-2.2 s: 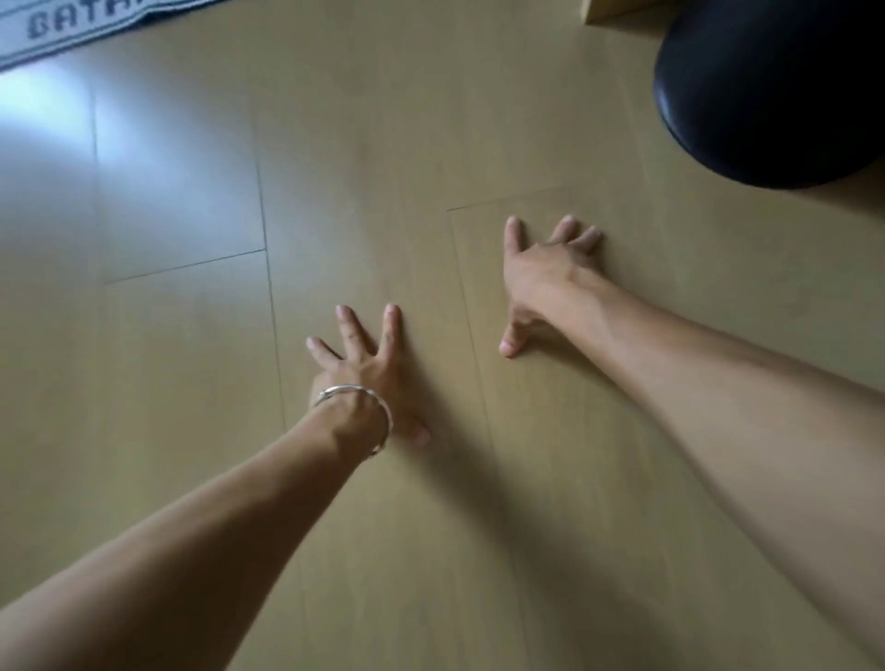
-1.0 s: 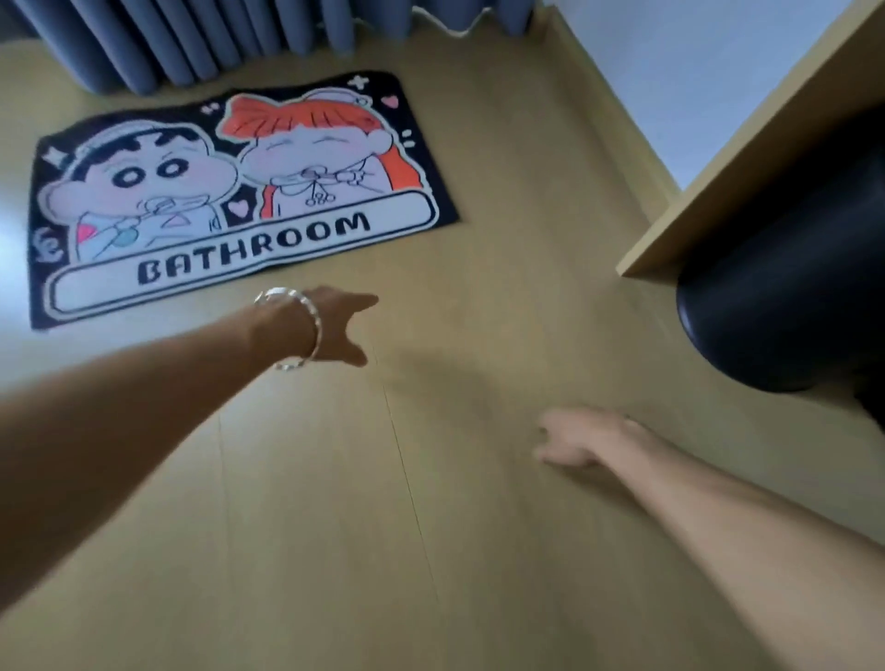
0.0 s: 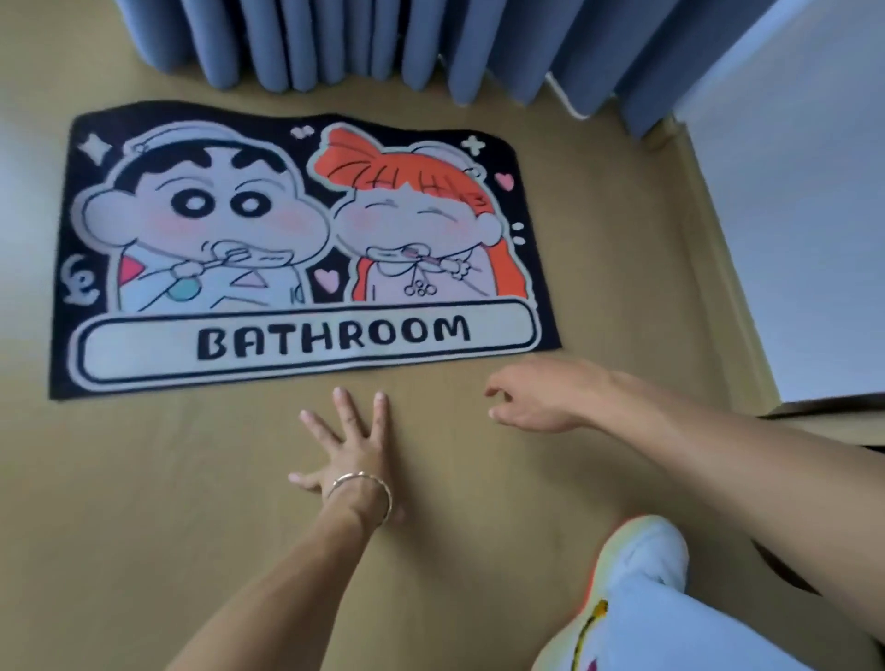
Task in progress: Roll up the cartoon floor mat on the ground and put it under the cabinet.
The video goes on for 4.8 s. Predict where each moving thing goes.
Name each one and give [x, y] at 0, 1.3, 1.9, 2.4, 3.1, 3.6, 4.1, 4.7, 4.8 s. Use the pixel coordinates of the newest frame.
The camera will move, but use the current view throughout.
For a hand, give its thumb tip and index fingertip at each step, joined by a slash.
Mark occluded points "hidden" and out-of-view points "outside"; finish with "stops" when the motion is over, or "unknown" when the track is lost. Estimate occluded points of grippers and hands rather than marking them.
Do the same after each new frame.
cartoon bathroom floor mat: [304, 252] [304, 252] [304, 252] [304, 252] [320, 283] [343, 295] [349, 292] stops
left hand: [409, 512]/[380, 391] [270, 454]/[245, 464] [209, 434]/[202, 409] [284, 375]/[281, 320] [335, 354]/[325, 362] [259, 377]/[236, 344] [96, 400]/[99, 381] [214, 492]/[212, 492] [246, 481]/[222, 490]
right hand: [489, 405]/[485, 394] [292, 340]/[314, 303] [286, 341]/[285, 294] [309, 318]/[311, 294] [416, 306]/[427, 333] [421, 317]/[425, 280] [434, 339]/[444, 299] [409, 303]/[417, 256] [398, 346]/[404, 288]

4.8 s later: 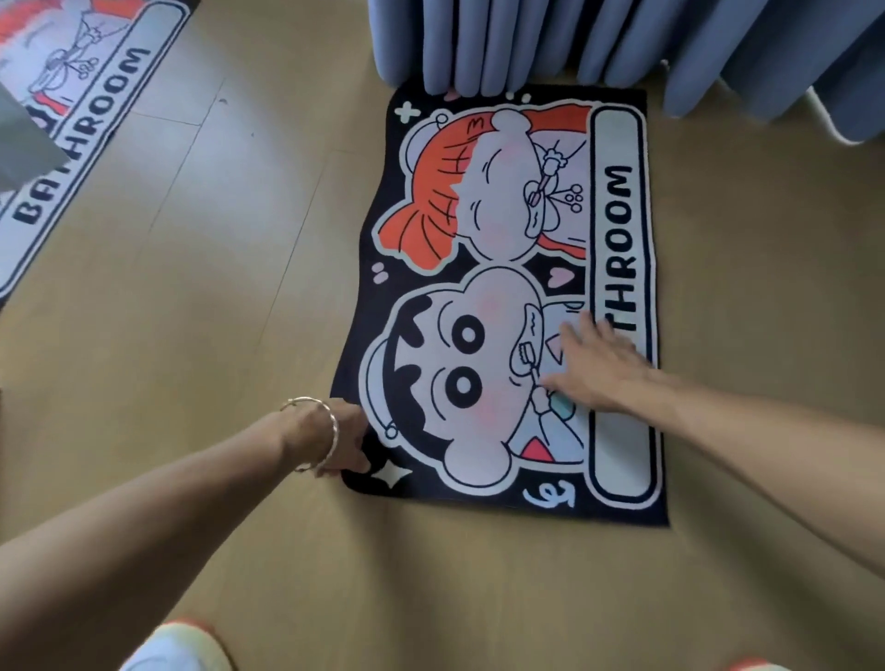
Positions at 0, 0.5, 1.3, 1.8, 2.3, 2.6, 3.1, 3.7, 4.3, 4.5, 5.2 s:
cartoon bathroom floor mat: [509, 304] [502, 295] [503, 287] [503, 290] [503, 286] [504, 285] [503, 278] [503, 274] [502, 272] [503, 272] [504, 262]
left hand: [366, 461]/[345, 462] [477, 488]/[499, 463] [446, 487]/[458, 473] [471, 465]/[485, 453] [467, 441]/[481, 432] [456, 456]/[473, 438] [445, 443]/[484, 419] [440, 434]/[483, 412] [443, 428]/[475, 408] [446, 425]/[476, 404] [458, 410]/[503, 384]
right hand: [541, 373]/[562, 313] [528, 511]/[533, 478] [539, 500]/[551, 474] [523, 472]/[527, 460] [530, 457]/[548, 451] [553, 502]/[565, 483] [543, 440]/[546, 436] [576, 446]/[578, 447] [587, 441]/[577, 433] [559, 451]/[563, 446] [536, 426]/[527, 406]

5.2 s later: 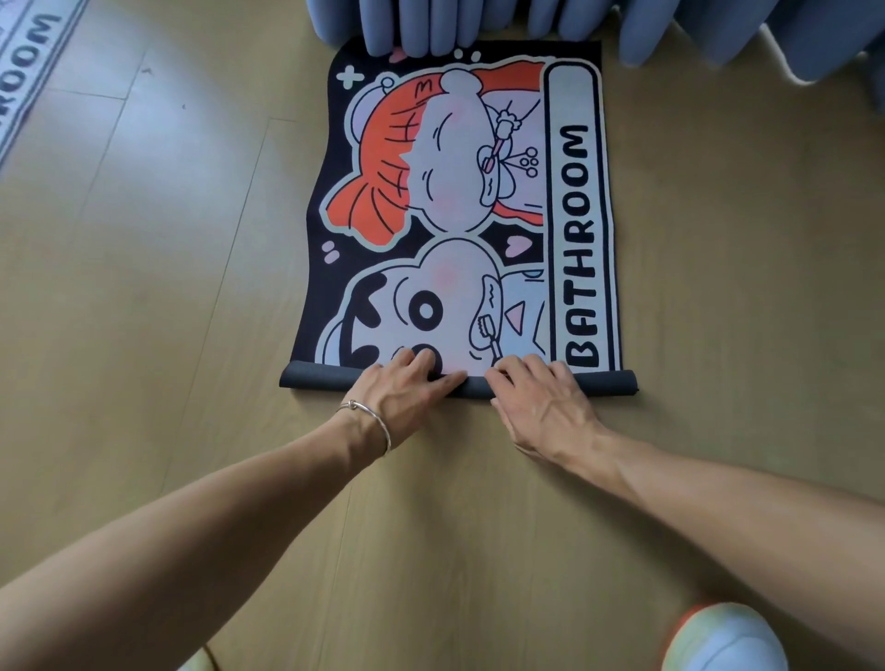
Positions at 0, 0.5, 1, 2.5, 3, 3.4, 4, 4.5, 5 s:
cartoon bathroom floor mat: [460, 228] [454, 235] [441, 249] [435, 221] [435, 209] [433, 203] [433, 264] [433, 281] [430, 276]
left hand: [419, 382]/[464, 353] [413, 393]/[425, 357] [412, 451]/[458, 398] [456, 372]/[451, 315] [434, 398]/[436, 349] [388, 347]/[437, 302] [369, 408]/[429, 384] [392, 434]/[399, 382] [396, 412]/[382, 382]
right hand: [498, 392]/[490, 373] [522, 396]/[493, 369] [526, 415]/[492, 384] [466, 399]/[473, 329] [456, 379]/[466, 295] [530, 329]/[502, 294] [542, 392]/[501, 361] [533, 407]/[495, 363] [524, 406]/[499, 366]

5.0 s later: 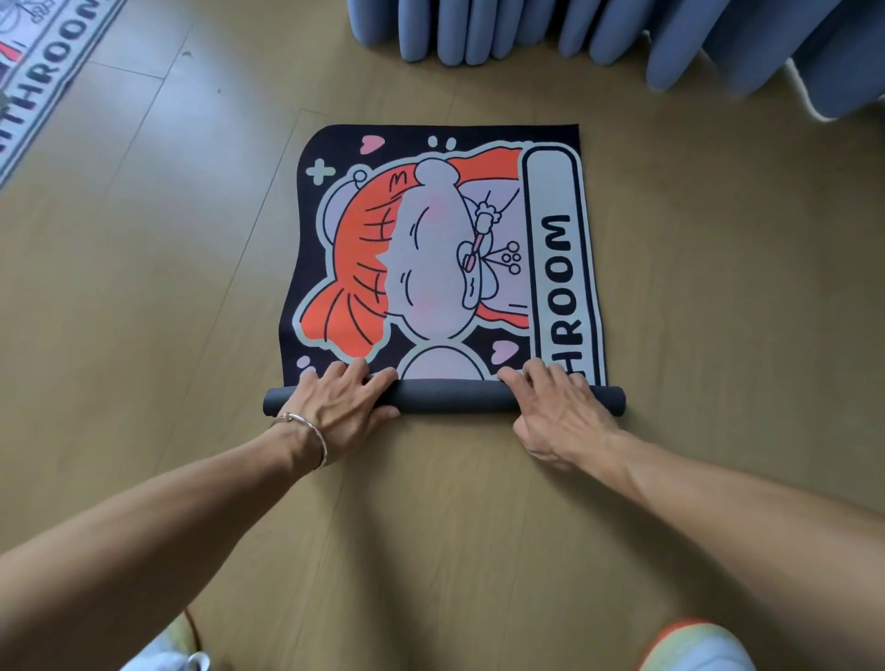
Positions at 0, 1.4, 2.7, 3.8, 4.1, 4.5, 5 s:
cartoon bathroom floor mat: [442, 274] [442, 248] [443, 211] [435, 348] [434, 345] [436, 333] [438, 311]
left hand: [397, 403]/[386, 373] [420, 367]/[408, 321] [424, 308]/[430, 255] [367, 480]/[403, 416] [430, 460]/[421, 394] [444, 394]/[431, 329] [420, 405]/[407, 350]
right hand: [523, 410]/[501, 369] [478, 353]/[487, 300] [499, 304]/[484, 253] [510, 437]/[477, 409] [504, 435]/[475, 385] [453, 450]/[472, 370] [442, 383]/[463, 303]

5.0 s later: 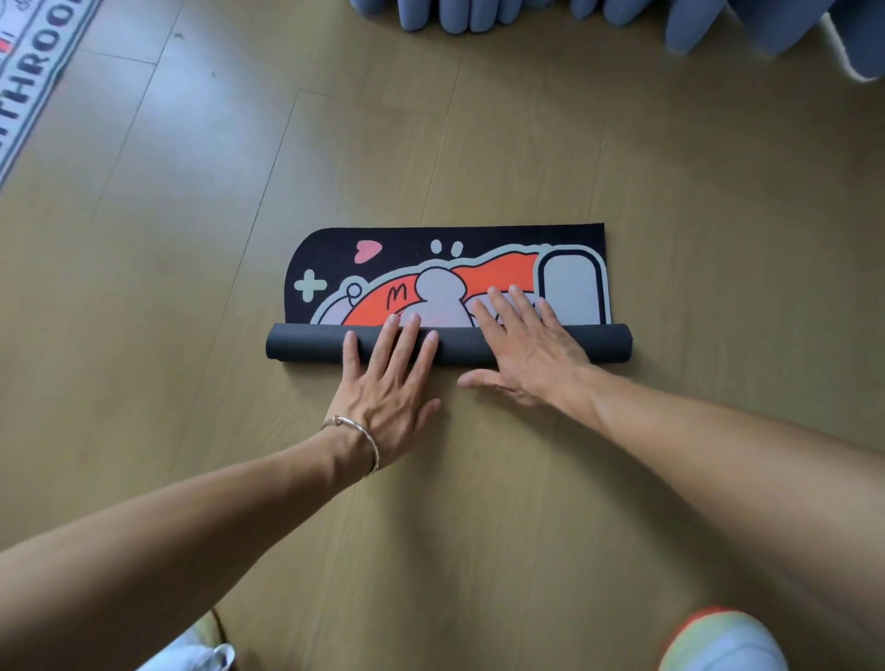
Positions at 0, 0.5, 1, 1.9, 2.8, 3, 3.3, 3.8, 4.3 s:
cartoon bathroom floor mat: [448, 299] [443, 277] [448, 263] [447, 227] [474, 322] [587, 317] [773, 276] outside outside
left hand: [433, 397]/[417, 340] [449, 300]/[436, 246] [416, 317]/[433, 254] [431, 229]/[433, 215] [495, 338]/[458, 317] [574, 307]/[557, 322] [776, 248]/[734, 263] outside outside
right hand: [455, 374]/[474, 290] [467, 359]/[470, 272] [465, 316]/[472, 236] [483, 271]/[469, 203] [488, 264]/[519, 286] [562, 248]/[586, 256] [748, 176]/[721, 209] outside outside

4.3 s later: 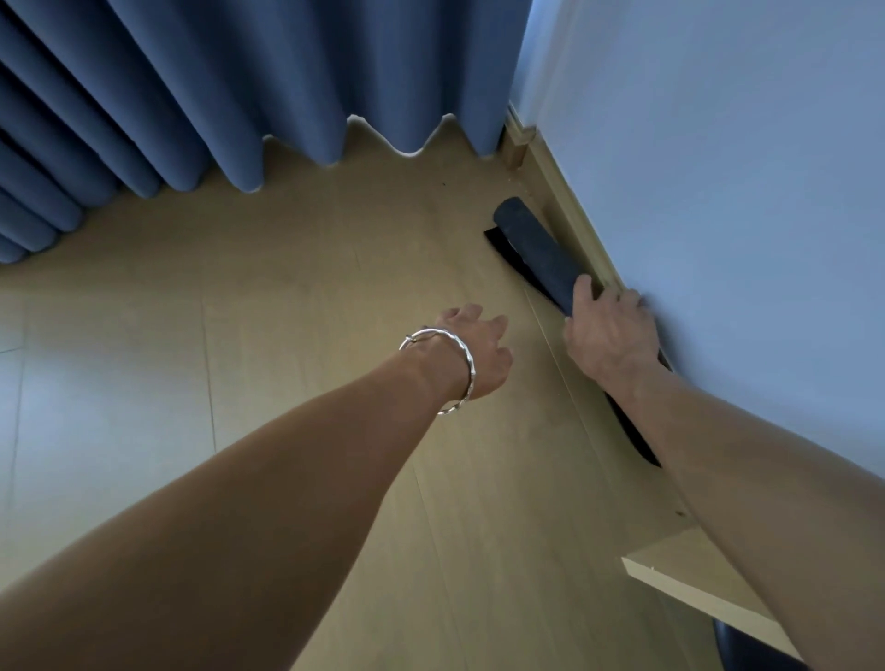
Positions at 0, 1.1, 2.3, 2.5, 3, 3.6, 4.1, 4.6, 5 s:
cartoon bathroom floor mat: [588, 311] [500, 268] hidden hidden hidden hidden hidden hidden hidden
left hand: [508, 341]/[498, 312] [180, 501]/[127, 417] [127, 482]/[147, 402] outside/[10, 348] outside outside outside outside outside
right hand: [577, 318]/[589, 280] [239, 404]/[247, 338] [169, 402]/[163, 311] [167, 383]/[165, 309] outside outside outside outside outside

